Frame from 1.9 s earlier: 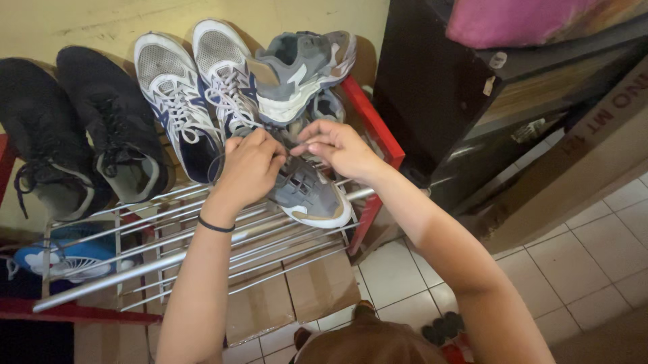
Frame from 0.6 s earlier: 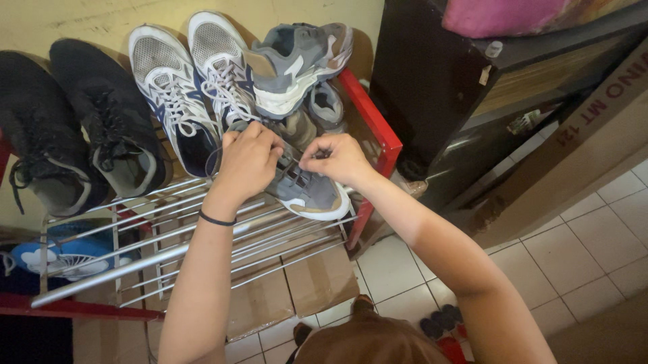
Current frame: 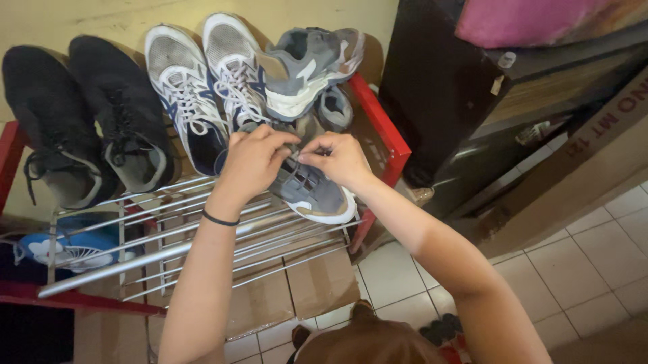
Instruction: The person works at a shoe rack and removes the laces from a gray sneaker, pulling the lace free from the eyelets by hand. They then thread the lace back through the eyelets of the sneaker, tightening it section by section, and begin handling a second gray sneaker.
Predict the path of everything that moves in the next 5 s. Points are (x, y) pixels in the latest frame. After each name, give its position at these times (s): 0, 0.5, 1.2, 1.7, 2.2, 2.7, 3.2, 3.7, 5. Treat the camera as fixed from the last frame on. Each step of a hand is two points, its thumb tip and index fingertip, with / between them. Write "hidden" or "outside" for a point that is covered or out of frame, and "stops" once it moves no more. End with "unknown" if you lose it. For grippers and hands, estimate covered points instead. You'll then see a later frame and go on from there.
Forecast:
gray sneaker with white and tan toe: (299, 183) (288, 182) (281, 182) (288, 177) (294, 174) (272, 156) (116, 195) (167, 163) (184, 171)
gray shoelace: (295, 164) (283, 145) (264, 118) (271, 142) (284, 150) (280, 127) (155, 179) (166, 134) (177, 171)
left hand: (287, 154)/(294, 145) (267, 127)/(264, 119) (282, 142)/(265, 118) (258, 140)/(258, 141) (279, 159)/(280, 158) (265, 127)/(271, 117) (67, 201)/(73, 170) (145, 151)/(148, 143) (188, 152)/(187, 147)
right hand: (303, 161)/(304, 153) (291, 142)/(291, 125) (239, 0)/(227, 6) (260, 112)/(266, 109) (280, 131)/(271, 129) (294, 103)/(279, 98) (185, 97)/(122, 95) (178, 108)/(166, 103) (210, 104)/(208, 51)

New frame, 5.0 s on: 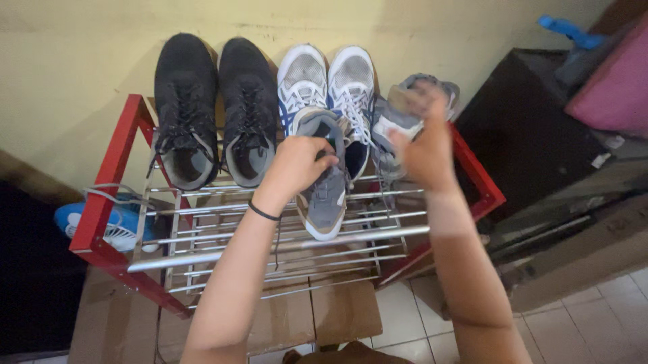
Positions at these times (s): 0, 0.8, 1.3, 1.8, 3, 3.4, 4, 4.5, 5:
gray shoelace: (336, 177) (336, 171) (330, 175) (329, 173) (319, 175) (322, 176) (336, 167) (331, 170) (331, 163)
left hand: (336, 161)/(330, 156) (336, 164)/(331, 158) (332, 158)/(328, 146) (331, 160)/(323, 149) (295, 166)/(290, 154) (301, 172)/(293, 167) (339, 193)/(330, 190) (333, 165)/(326, 160) (324, 156)/(317, 152)
right hand: (390, 127)/(413, 85) (354, 163)/(355, 159) (335, 170)/(333, 140) (341, 151)/(338, 142) (326, 165)/(329, 158) (331, 162)/(340, 162) (335, 161)/(340, 161) (335, 162)/(336, 158) (356, 152)/(354, 136)

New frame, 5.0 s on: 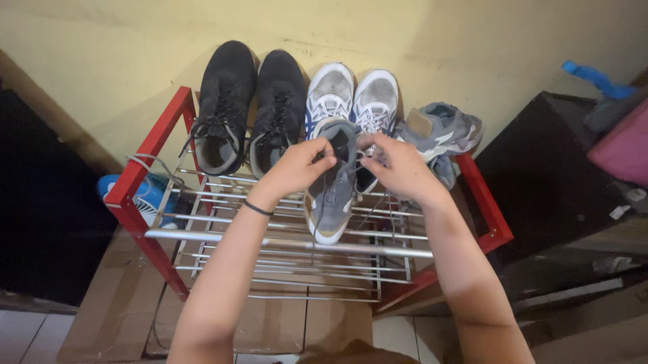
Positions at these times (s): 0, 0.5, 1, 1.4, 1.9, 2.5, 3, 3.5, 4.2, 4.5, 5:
gray shoelace: (339, 170) (336, 167) (334, 180) (328, 192) (331, 190) (329, 182) (331, 179) (337, 174) (336, 177) (338, 177) (342, 180)
left hand: (334, 163)/(328, 158) (331, 170)/(326, 175) (334, 165)/(339, 166) (330, 165)/(331, 166) (326, 179)/(324, 176) (327, 174)/(326, 173) (328, 167)/(327, 167) (326, 167)/(325, 167) (312, 166)/(314, 158) (305, 177)/(316, 168) (307, 194)/(335, 173)
right hand: (365, 163)/(365, 149) (366, 154)/(356, 156) (337, 173)/(341, 165) (331, 192)/(340, 198) (352, 182)/(348, 184) (342, 188)/(334, 175) (338, 189)/(339, 177) (365, 165)/(363, 166) (469, 142)/(459, 149) (450, 141)/(441, 148) (394, 164)/(410, 160)

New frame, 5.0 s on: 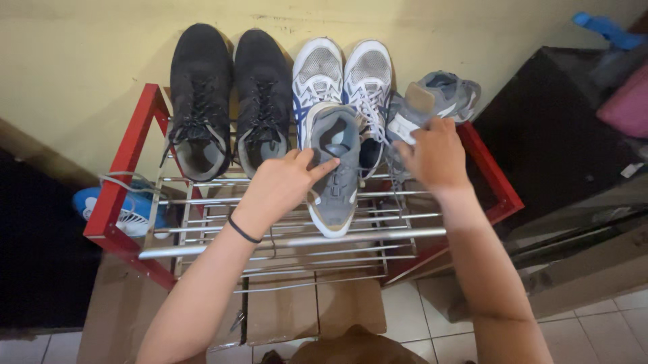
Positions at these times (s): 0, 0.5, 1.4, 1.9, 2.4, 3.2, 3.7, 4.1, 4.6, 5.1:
gray shoelace: (342, 167) (344, 168) (327, 171) (333, 164) (339, 158) (341, 157) (337, 163) stops
left hand: (309, 189)/(336, 163) (310, 180)/(336, 161) (301, 189)/(298, 189) (308, 21)/(328, 19) (339, 175)/(336, 156) (331, 175)/(336, 156) (329, 157)/(333, 164) (318, 164)/(314, 155) (309, 164)/(307, 159) (304, 166)/(302, 160)
right hand: (396, 145)/(412, 138) (356, 175)/(359, 174) (341, 167)/(337, 154) (338, 166)/(334, 161) (341, 160)/(354, 146) (347, 161)/(364, 158) (337, 175)/(345, 162) (370, 164)/(373, 158) (366, 154)/(366, 155) (368, 161)/(370, 162)

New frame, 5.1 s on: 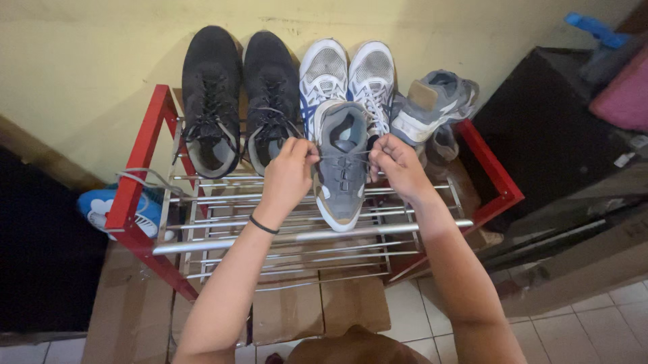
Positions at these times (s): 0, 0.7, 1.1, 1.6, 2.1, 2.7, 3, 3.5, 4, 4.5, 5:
gray shoelace: (343, 157) (342, 160) (347, 175) (349, 186) (361, 154) (348, 132) (344, 140) (343, 142) (348, 125) (343, 151) (345, 153)
left hand: (313, 158)/(312, 152) (298, 145)/(298, 137) (345, 189)/(341, 193) (335, 192)/(338, 174) (354, 159)/(351, 151) (332, 126)/(332, 121) (331, 136)/(332, 131) (332, 145)/(331, 135) (333, 146)/(339, 134) (342, 154)/(339, 141) (345, 157)/(339, 142)
right hand: (373, 153)/(375, 155) (373, 172)/(374, 162) (368, 179)/(369, 177) (360, 200)/(362, 177) (390, 165)/(382, 150) (365, 118)/(354, 114) (348, 128)/(348, 119) (353, 130)/(353, 130) (367, 97)/(371, 87) (351, 125)/(350, 122) (358, 134)/(347, 127)

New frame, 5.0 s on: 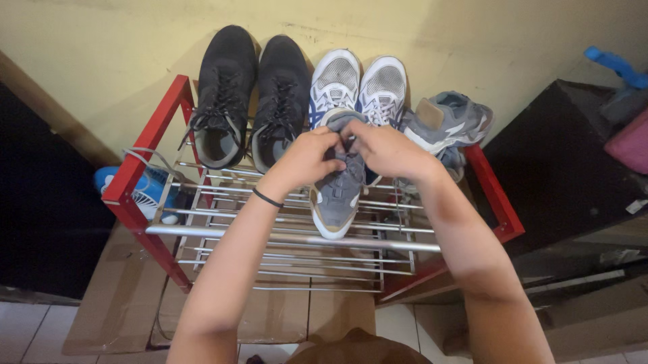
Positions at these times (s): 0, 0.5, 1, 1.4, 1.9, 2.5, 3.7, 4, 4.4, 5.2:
gray sneaker with white and tan toe: (338, 176) (338, 175) (341, 175) (332, 142) (280, 158) (236, 194) (277, 166) (274, 165) (273, 167) (275, 178)
gray shoelace: (342, 164) (343, 161) (345, 173) (339, 137) (277, 167) (238, 205) (282, 169) (281, 169) (280, 170) (277, 173)
left hand: (343, 168)/(339, 152) (340, 163)/(347, 151) (332, 166)/(338, 149) (325, 140)/(304, 131) (269, 219)/(258, 199) (236, 268)/(197, 175) (287, 197)/(253, 144) (280, 195)/(254, 142) (281, 198)/(252, 147) (327, 135)/(311, 54)
right hand: (358, 147)/(348, 139) (363, 155)/(355, 150) (382, 163)/(359, 131) (383, 140)/(403, 109) (315, 123)/(327, 91) (266, 147)/(269, 113) (317, 165)/(320, 144) (304, 178)/(308, 152) (302, 181)/(305, 155) (361, 155)/(374, 117)

